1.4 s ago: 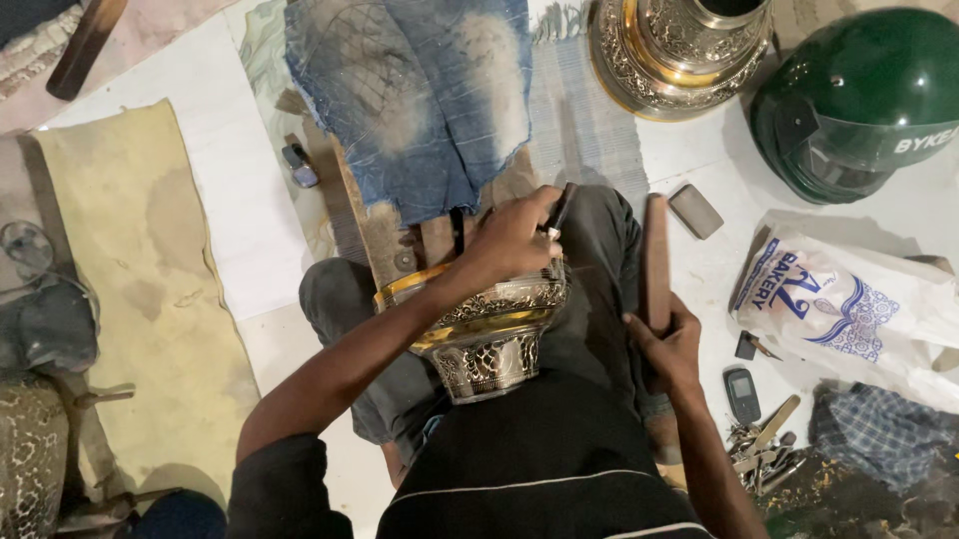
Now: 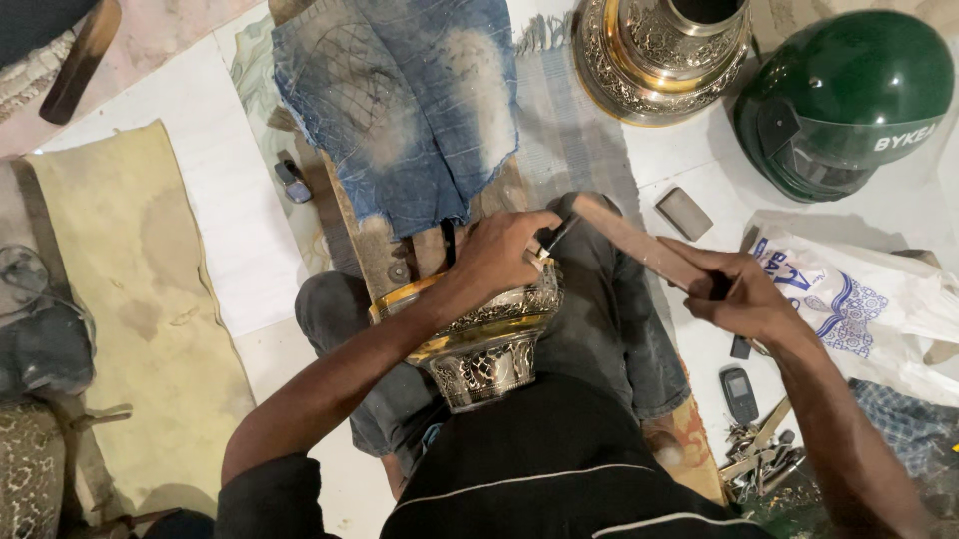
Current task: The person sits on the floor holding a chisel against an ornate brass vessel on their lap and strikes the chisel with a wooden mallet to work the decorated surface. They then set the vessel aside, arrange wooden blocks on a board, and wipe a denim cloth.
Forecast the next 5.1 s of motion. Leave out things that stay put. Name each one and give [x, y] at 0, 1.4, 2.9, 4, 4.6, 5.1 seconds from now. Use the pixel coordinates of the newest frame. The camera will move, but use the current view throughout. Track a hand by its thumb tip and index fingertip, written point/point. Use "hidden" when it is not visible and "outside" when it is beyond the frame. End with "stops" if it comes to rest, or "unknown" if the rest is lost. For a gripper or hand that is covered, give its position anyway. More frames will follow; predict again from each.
wooden mallet stick: [647, 249] [644, 232] [670, 232] [627, 229] [624, 223] [617, 231]
small dark metal chisel: [557, 237] [553, 234] [545, 231] [535, 230] [533, 236] [525, 234]
left hand: [538, 262]/[558, 226] [534, 262]/[551, 220] [518, 267]/[538, 222] [510, 268]/[528, 225] [500, 269]/[526, 229] [493, 271]/[517, 228]
right hand: [683, 300]/[668, 236] [670, 296]/[663, 230] [662, 288]/[653, 243] [664, 294]/[644, 236] [651, 285]/[638, 220] [657, 284]/[636, 234]

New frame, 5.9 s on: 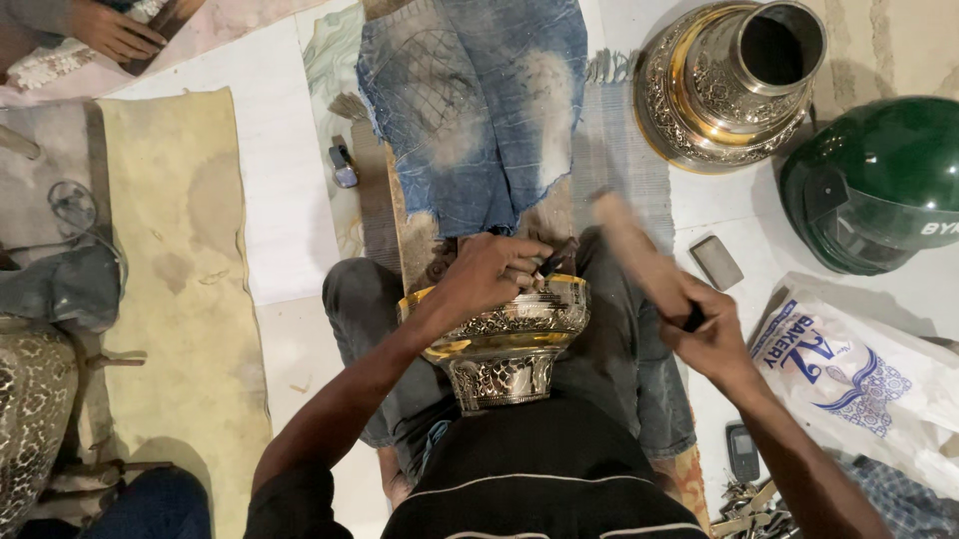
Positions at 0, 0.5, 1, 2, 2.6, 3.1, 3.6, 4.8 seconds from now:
wooden mallet stick: [647, 262] [666, 262] [652, 262] [620, 265] [650, 241] [612, 253] [602, 258] [619, 222]
small dark metal chisel: [553, 260] [547, 257] [540, 266] [526, 264] [523, 260] [518, 258] [517, 259] [512, 252]
left hand: [510, 283]/[550, 249] [507, 291]/[540, 247] [504, 286]/[539, 250] [486, 292]/[518, 251] [488, 286]/[516, 249] [486, 287]/[514, 249] [486, 285]/[514, 249] [478, 288]/[505, 252]
right hand: [668, 331]/[657, 268] [663, 327]/[652, 273] [667, 328]/[658, 264] [664, 322]/[648, 262] [654, 302]/[644, 246] [663, 303]/[644, 242] [656, 304]/[631, 236] [643, 288]/[622, 214]

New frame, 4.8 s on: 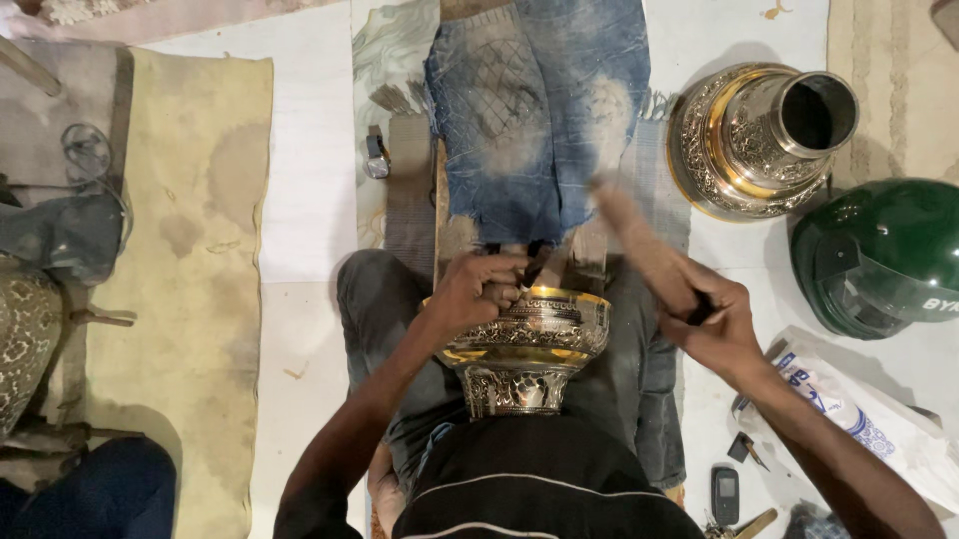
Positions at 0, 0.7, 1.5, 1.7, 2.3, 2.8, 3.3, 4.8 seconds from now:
wooden mallet stick: [649, 255] [633, 257] [644, 229] [624, 245] [609, 263] [617, 248] [628, 241] [609, 221]
small dark metal chisel: [535, 266] [533, 266] [527, 266] [530, 266] [521, 271] [523, 274] [519, 270] [505, 266]
left hand: [495, 297]/[528, 265] [499, 293]/[525, 265] [494, 298]/[518, 261] [497, 291]/[525, 263] [495, 292]/[519, 262] [497, 290]/[520, 264] [500, 290]/[515, 263] [489, 284]/[507, 263]
right hand: [662, 321]/[653, 247] [660, 312]/[641, 242] [669, 306]/[639, 247] [681, 310]/[642, 243] [673, 313]/[636, 240] [674, 313]/[630, 249] [651, 302]/[631, 227] [652, 297]/[611, 239]

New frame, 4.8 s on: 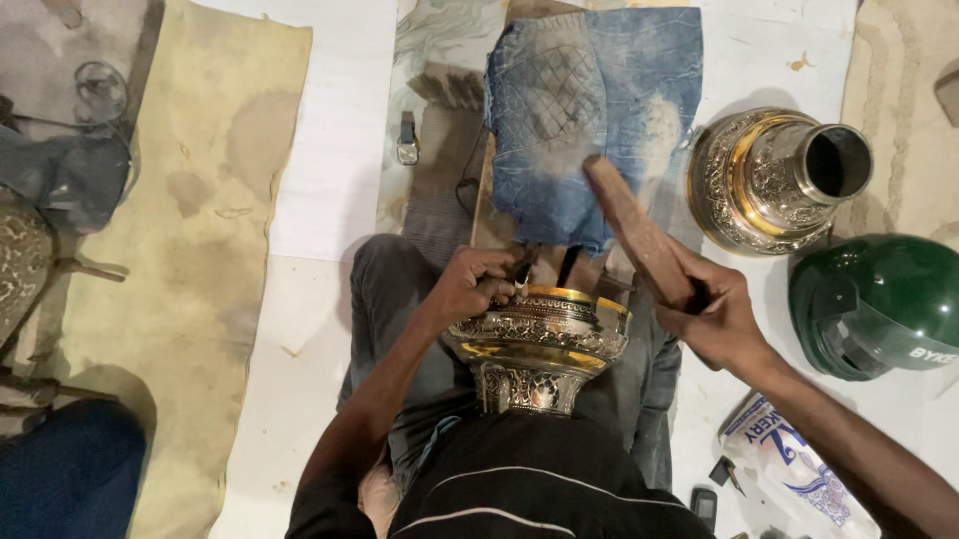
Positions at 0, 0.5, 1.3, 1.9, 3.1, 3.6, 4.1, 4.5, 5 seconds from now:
wooden mallet stick: [641, 237] [615, 261] [613, 248] [619, 220] [668, 342] [640, 335] [672, 322] [680, 321] [699, 328]
small dark metal chisel: [523, 268] [522, 269] [516, 272] [509, 271] [635, 273] [628, 283] stops
left hand: [504, 284]/[525, 265] [502, 290]/[529, 272] [504, 289]/[525, 273] [497, 290]/[516, 267] [613, 299]/[634, 269] [599, 300]/[622, 276] stops
right hand: [672, 315]/[642, 254] [667, 318]/[632, 247] [670, 313]/[632, 241] [655, 298]/[618, 231] [627, 393]/[661, 359] [624, 386]/[655, 344] [676, 378]/[695, 333] [685, 381]/[696, 331] [687, 379]/[706, 319]

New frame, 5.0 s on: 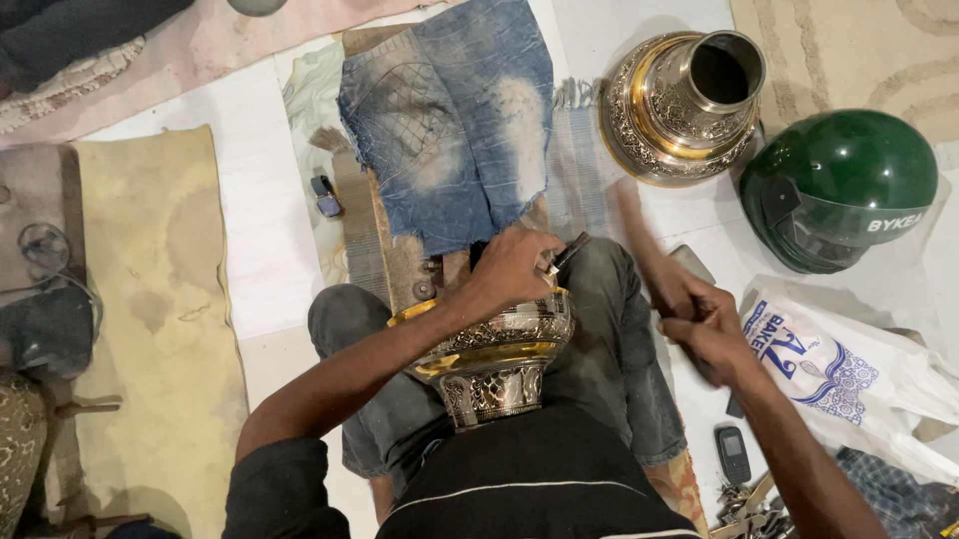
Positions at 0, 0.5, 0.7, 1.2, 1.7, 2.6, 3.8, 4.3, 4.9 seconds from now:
wooden mallet stick: [659, 273] [664, 271] [664, 271] [660, 272] [647, 261] [646, 254] [631, 260] [623, 261] [643, 252]
small dark metal chisel: [568, 253] [565, 253] [563, 251] [566, 253] [562, 249] [554, 248] [545, 250] [541, 249] [536, 249]
left hand: [545, 282]/[560, 246] [541, 277]/[558, 245] [541, 277]/[558, 248] [544, 277]/[560, 248] [539, 277]/[555, 249] [530, 278]/[547, 252] [516, 283]/[541, 255] [515, 282]/[534, 253] [509, 282]/[524, 251]
right hand: [665, 327]/[663, 262] [666, 328]/[660, 266] [664, 327]/[659, 262] [662, 327]/[655, 267] [668, 322]/[656, 257] [665, 316]/[650, 252] [659, 315]/[640, 251] [658, 314]/[637, 253] [651, 309]/[637, 254]

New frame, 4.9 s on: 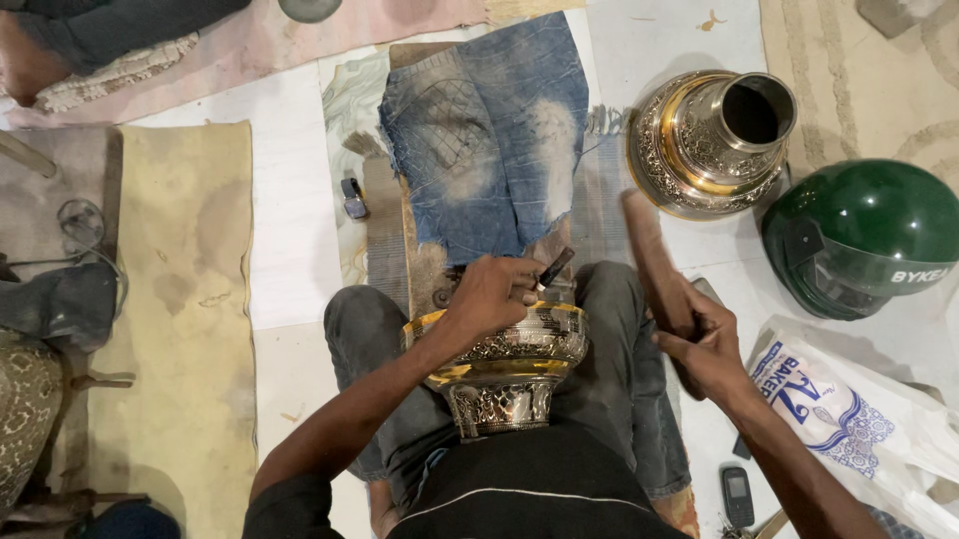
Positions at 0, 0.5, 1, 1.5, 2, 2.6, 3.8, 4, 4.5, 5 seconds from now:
wooden mallet stick: [661, 281] [644, 279] [637, 277] [628, 284] [635, 277] [620, 281] [643, 265] [627, 269] [607, 275] [630, 262]
small dark metal chisel: [554, 268] [555, 271] [552, 271] [545, 271] [545, 272] [539, 273] [532, 280] stops
left hand: [525, 298]/[543, 269] [525, 300]/[545, 272] [518, 300]/[540, 274] [515, 302]/[538, 268] [515, 302]/[541, 272] [507, 306]/[529, 272] [510, 305]/[531, 278] [507, 307]/[527, 281] [509, 307]/[524, 283] [505, 304]/[525, 275]
right hand: [664, 339]/[655, 283] [662, 347]/[645, 280] [665, 339]/[654, 274] [668, 343]/[648, 283] [660, 338]/[653, 269] [655, 336]/[638, 272] [658, 326]/[653, 268] [658, 324]/[642, 261] [649, 326]/[633, 258] [659, 328]/[639, 268]

